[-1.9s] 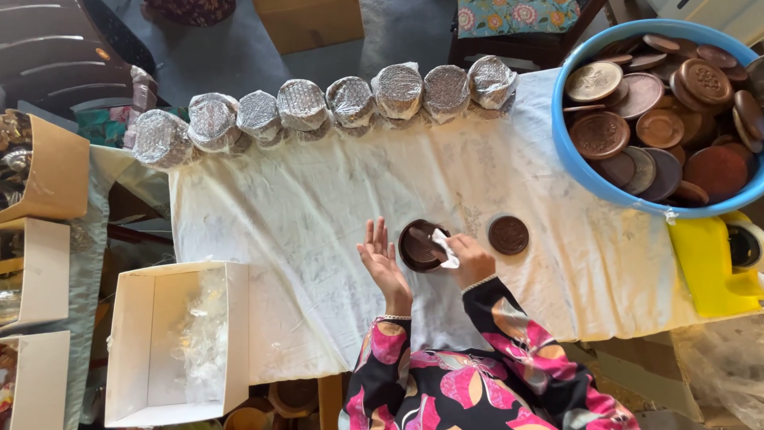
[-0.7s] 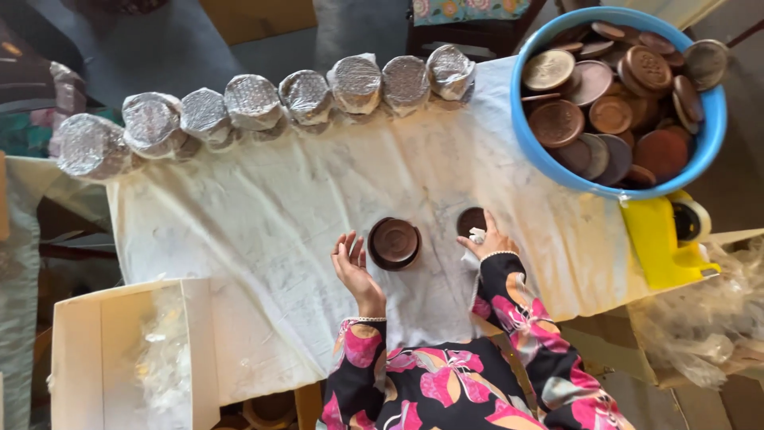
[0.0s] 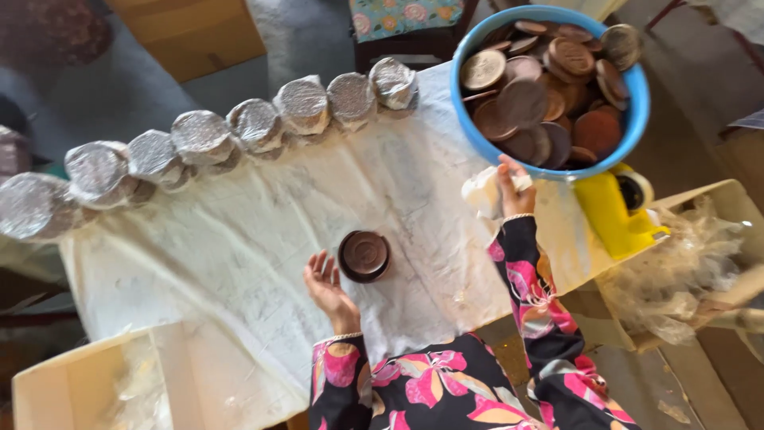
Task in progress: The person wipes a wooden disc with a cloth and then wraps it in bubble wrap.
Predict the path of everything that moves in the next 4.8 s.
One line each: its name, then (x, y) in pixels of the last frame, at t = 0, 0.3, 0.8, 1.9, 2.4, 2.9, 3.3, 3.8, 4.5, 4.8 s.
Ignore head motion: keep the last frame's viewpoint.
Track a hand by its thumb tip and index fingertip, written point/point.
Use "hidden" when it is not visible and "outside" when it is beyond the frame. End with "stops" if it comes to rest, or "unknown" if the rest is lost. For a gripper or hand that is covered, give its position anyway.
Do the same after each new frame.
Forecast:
white wiping cloth: (487, 191) (405, 254) (385, 268) (406, 260) (398, 286) (398, 271) (409, 264) (443, 268) (578, 218) (558, 208)
dark carved wooden disc: (522, 103) (524, 82) stops
round wooden holder with stacked discs: (364, 256) (364, 256) (359, 263) (364, 263) (368, 258) (368, 261) (383, 257) stops
left hand: (306, 269)/(315, 254) (313, 272)/(321, 259) (330, 277)/(336, 276) (299, 283)/(309, 280) (334, 271)/(340, 264) (352, 274)/(343, 266) (338, 274)/(327, 267) (446, 281)/(445, 249) (419, 262)/(415, 246) (362, 288)/(359, 278)
right hand: (496, 174)/(496, 167) (391, 240)/(393, 222) (362, 244)/(373, 239) (400, 232)/(399, 237) (388, 264)/(397, 248) (384, 250)/(384, 241) (408, 244)/(418, 230) (459, 265)/(452, 255) (584, 218)/(594, 213) (553, 214)/(566, 201)

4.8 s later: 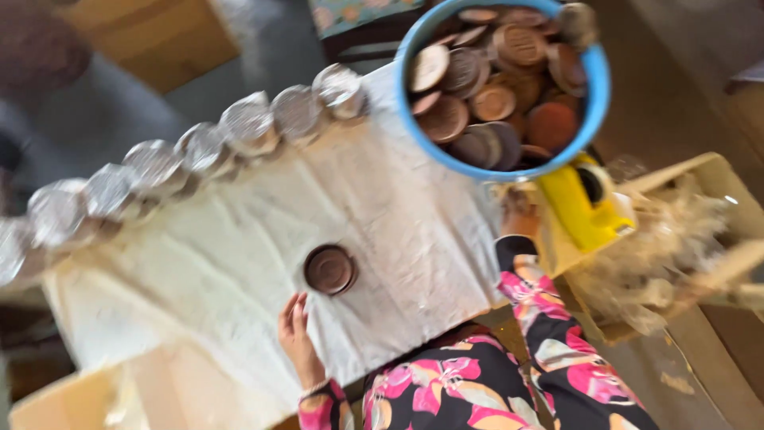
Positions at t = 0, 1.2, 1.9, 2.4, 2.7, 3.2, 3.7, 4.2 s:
round wooden holder with stacked discs: (330, 269) (322, 288) (311, 297) (313, 296) (321, 295) (395, 296) stops
left hand: (295, 308)/(295, 297) (307, 295)/(300, 284) (310, 302)/(301, 292) (310, 293)/(310, 284) (314, 286)/(305, 276) (313, 295)/(298, 283) unknown
right hand: (508, 202)/(517, 189) (357, 272)/(356, 254) (356, 272)/(355, 255) (356, 264)/(358, 250) (348, 265)/(352, 247) (358, 279)/(362, 254) (550, 290)/(548, 293) (507, 283)/(505, 272)

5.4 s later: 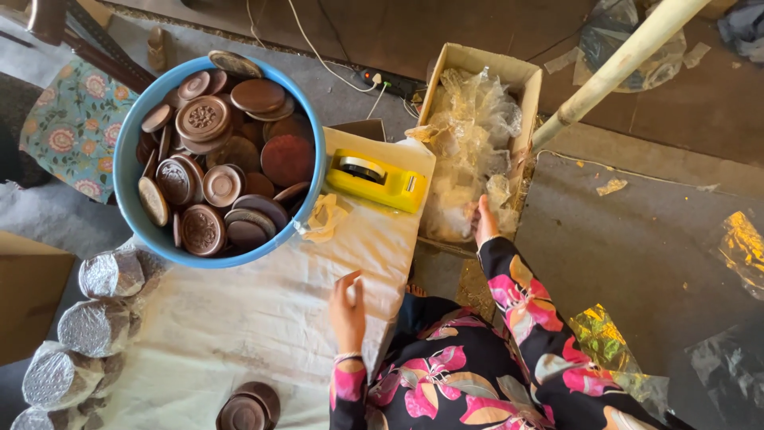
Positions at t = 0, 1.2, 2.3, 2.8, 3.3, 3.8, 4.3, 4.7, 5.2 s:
clear bubble wrap sheet: (460, 219) (437, 247) (372, 260) (370, 289) (339, 319) (322, 364) (314, 354) (317, 327) (343, 330)
left hand: (361, 283)/(358, 273) (414, 276)/(415, 263) (358, 281)/(345, 263) (339, 304)/(332, 283) (336, 374)/(282, 368) (300, 409)/(298, 404) outside/(291, 425) outside (340, 424)/(331, 393)
right hand: (480, 198)/(470, 201) (460, 232)/(463, 226) (433, 244)/(434, 232) (402, 271)/(390, 253) (358, 299)/(353, 282) (346, 346)/(341, 331) (325, 298)/(329, 303) (326, 298)/(324, 301) (336, 293)/(330, 288)

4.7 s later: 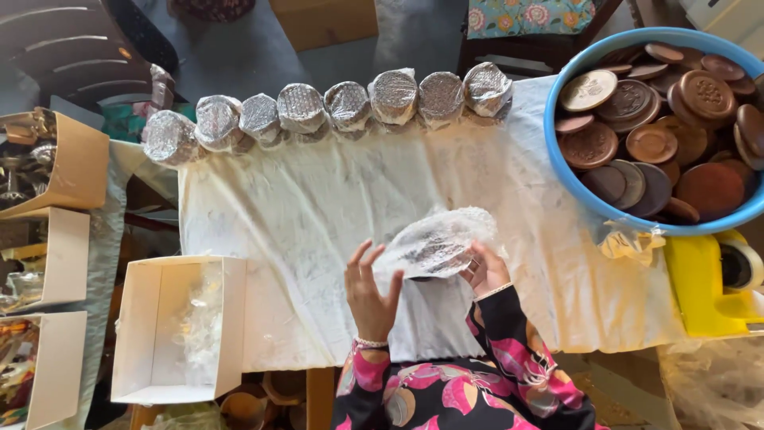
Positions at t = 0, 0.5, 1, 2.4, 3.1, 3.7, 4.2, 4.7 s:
clear bubble wrap sheet: (439, 244) (451, 270) (429, 281) (429, 287) (408, 288) (398, 276) (375, 282) (377, 283)
left hand: (400, 263)/(382, 250) (453, 327)/(461, 302) (379, 260)/(371, 250) (370, 265)/(377, 256) (376, 256)/(382, 249) (419, 271)/(408, 258) (418, 266)/(412, 248) (417, 279)/(404, 237)
right hand: (479, 244)/(468, 241) (488, 252)/(490, 245) (479, 271)/(468, 230) (482, 256)/(488, 243) (437, 277)/(437, 273) (438, 269)/(436, 260) (431, 274)/(433, 258) (440, 273)/(431, 254)

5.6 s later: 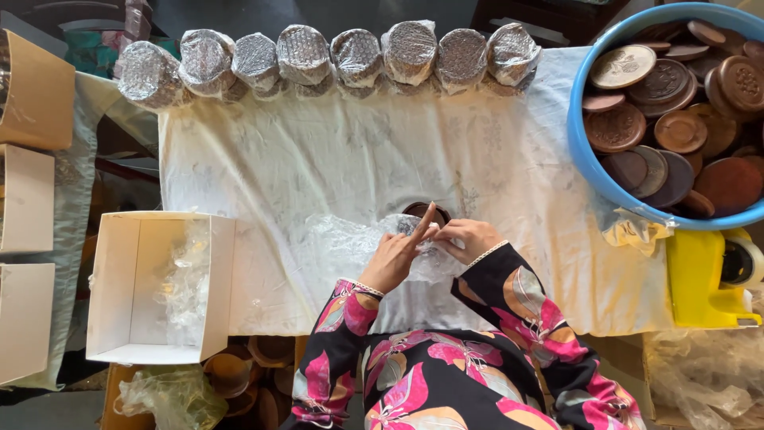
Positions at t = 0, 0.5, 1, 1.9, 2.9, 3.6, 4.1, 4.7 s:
clear bubble wrap sheet: (380, 246) (378, 242) (385, 244) (378, 245) (388, 244) (378, 253) (398, 248) (405, 249)
left hand: (414, 251)/(430, 208) (393, 236)/(410, 192) (413, 230)/(414, 211) (422, 234)/(427, 229) (408, 220)/(406, 220) (410, 227)/(407, 225) (387, 206)/(385, 203) (365, 204)/(364, 201)
right hand: (440, 245)/(438, 238) (440, 234)/(443, 226) (443, 239)/(450, 221) (426, 244)/(433, 242) (429, 247)/(435, 249) (418, 253)/(422, 222) (433, 242)/(424, 241) (458, 229)/(455, 227)

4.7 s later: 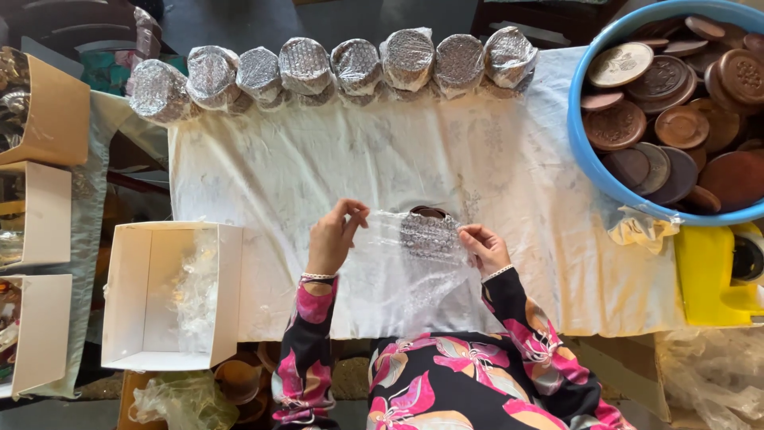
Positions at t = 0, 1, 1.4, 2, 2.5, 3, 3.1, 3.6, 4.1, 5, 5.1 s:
clear bubble wrap sheet: (408, 257) (434, 250) (423, 263) (444, 236) (421, 239) (395, 242) (383, 236) (389, 219) (413, 217) (380, 195) (373, 192)
left hand: (366, 213)/(366, 210) (365, 215)/(371, 210) (414, 219)/(415, 214) (378, 248)/(378, 241) (337, 216)/(323, 218) (306, 207)/(291, 211) (303, 193)/(290, 194) (430, 276)/(415, 256) (390, 268)/(394, 255) (386, 246)/(389, 229) (377, 245)/(379, 228)
right hand: (461, 236)/(458, 234) (486, 226)/(487, 223) (429, 238)/(438, 194) (498, 196)/(500, 205) (498, 211)/(491, 205) (469, 224)/(473, 233) (457, 233)/(457, 241) (462, 218)/(444, 216) (479, 224)/(468, 221) (433, 269)/(451, 217) (421, 271)/(433, 214)

